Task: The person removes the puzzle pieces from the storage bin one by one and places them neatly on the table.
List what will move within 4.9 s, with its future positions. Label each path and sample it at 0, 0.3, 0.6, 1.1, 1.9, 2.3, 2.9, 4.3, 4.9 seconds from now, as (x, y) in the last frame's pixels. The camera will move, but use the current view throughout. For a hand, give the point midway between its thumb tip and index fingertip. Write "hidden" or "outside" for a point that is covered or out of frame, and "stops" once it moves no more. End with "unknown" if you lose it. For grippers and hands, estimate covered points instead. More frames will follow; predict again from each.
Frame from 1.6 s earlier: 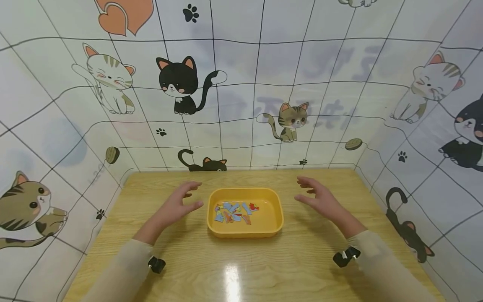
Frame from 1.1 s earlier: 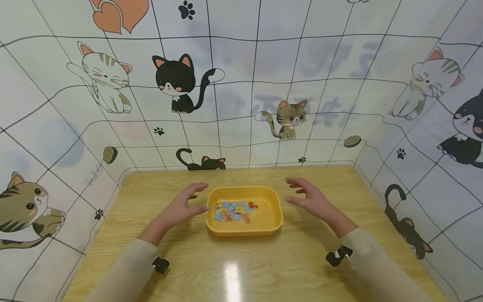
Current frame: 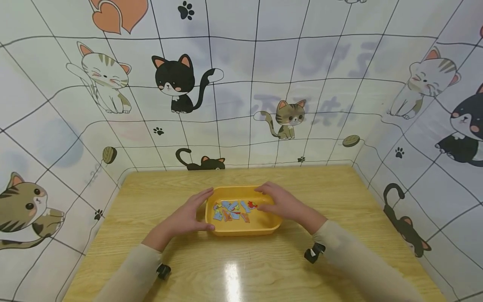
red patterned puzzle piece: (251, 205) (251, 205) (251, 205) (251, 204) (252, 206) (252, 206) (252, 200) (284, 183) (287, 192)
right hand: (259, 199) (253, 201) (253, 203) (253, 206) (254, 209) (255, 209) (252, 204) (285, 186) (289, 195)

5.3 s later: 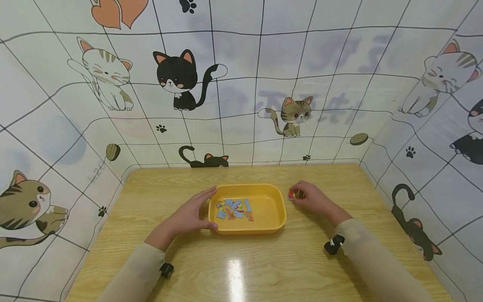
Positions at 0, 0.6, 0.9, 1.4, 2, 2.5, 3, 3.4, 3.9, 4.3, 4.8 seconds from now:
right hand: (294, 196) (293, 199) (294, 198) (294, 194) (274, 192) (255, 200) (248, 203) (247, 205) (250, 205) stops

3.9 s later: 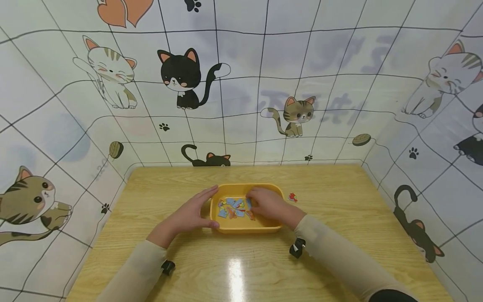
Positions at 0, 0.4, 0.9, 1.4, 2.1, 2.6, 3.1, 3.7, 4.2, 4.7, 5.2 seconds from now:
narrow light blue puzzle piece: (249, 204) (249, 205) (250, 204) (250, 203) (256, 199) (267, 191) (282, 186) (300, 188) (302, 193) stops
right hand: (251, 205) (253, 206) (254, 205) (253, 205) (259, 200) (271, 193) (286, 188) (303, 189) (305, 194) (304, 198) (304, 199)

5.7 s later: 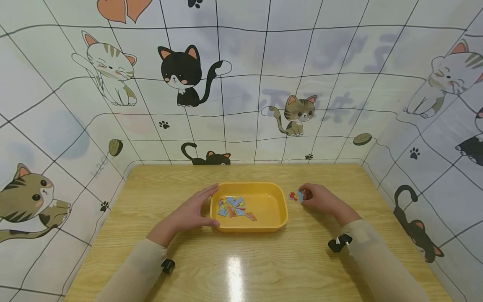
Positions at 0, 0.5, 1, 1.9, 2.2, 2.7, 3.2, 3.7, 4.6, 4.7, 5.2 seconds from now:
orange-brown puzzle piece: (251, 216) (251, 216) (251, 216) (251, 216) (251, 216) (251, 216) (251, 215) (252, 214) (255, 207) (256, 206) (261, 204)
right hand: (304, 197) (302, 194) (290, 190) (259, 205) (253, 212) (253, 217) (252, 218) (254, 218) (255, 208) (257, 207) (261, 206)

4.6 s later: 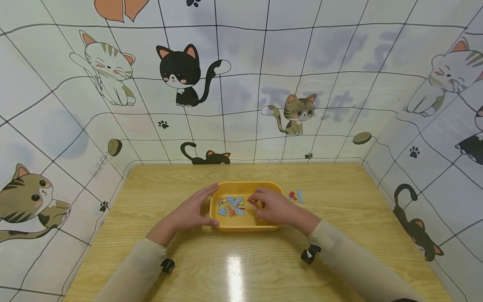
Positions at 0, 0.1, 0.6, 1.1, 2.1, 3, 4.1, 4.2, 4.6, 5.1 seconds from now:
orange-brown puzzle piece: (254, 206) (255, 206) (261, 203) (273, 201) (300, 193) (307, 195) stops
right hand: (255, 207) (257, 207) (261, 206) (273, 203) (301, 195) (309, 195) (307, 197) (307, 196) (305, 193) (289, 190)

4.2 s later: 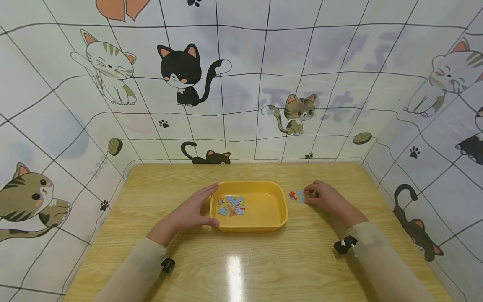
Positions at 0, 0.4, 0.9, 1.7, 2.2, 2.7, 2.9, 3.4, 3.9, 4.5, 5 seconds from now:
light blue puzzle piece with red edge: (240, 211) (240, 211) (240, 211) (240, 211) (240, 211) (240, 211) (239, 211) (239, 211) (240, 211) (245, 207) (253, 202)
right hand: (308, 196) (305, 193) (289, 190) (256, 203) (244, 211) (242, 213) (242, 214) (242, 214) (242, 214) (247, 210) (255, 203)

